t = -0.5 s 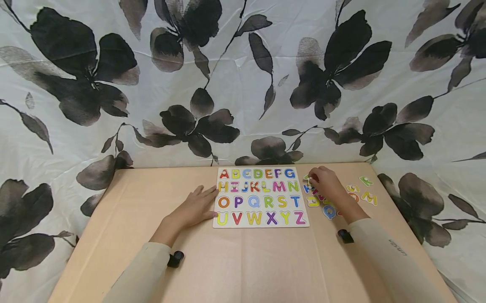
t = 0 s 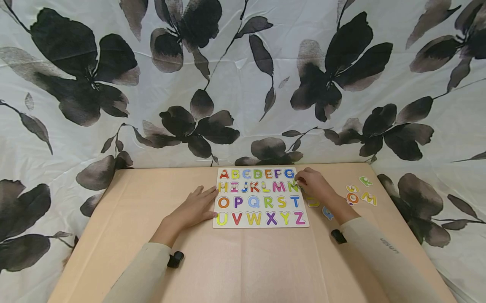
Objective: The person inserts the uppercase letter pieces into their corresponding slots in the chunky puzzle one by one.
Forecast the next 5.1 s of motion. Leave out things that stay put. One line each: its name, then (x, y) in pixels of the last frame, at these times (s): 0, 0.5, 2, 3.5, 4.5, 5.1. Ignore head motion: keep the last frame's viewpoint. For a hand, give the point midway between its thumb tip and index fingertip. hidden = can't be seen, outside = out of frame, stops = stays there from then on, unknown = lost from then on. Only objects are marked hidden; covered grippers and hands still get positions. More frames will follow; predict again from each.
orange letter O piece: (352, 199) (352, 199) hidden (331, 182) (266, 186) (232, 198)
right hand: (297, 182) (290, 184) (339, 182) (332, 183) (264, 188) (230, 198)

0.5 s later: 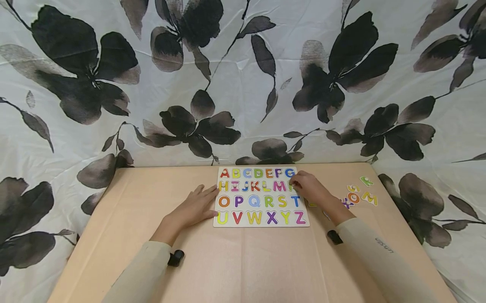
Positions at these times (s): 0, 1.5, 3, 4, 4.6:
orange letter O piece: (353, 198) hidden (333, 186) (266, 189) (232, 200)
right hand: (291, 187) (341, 187) (334, 188) (264, 191) (229, 199)

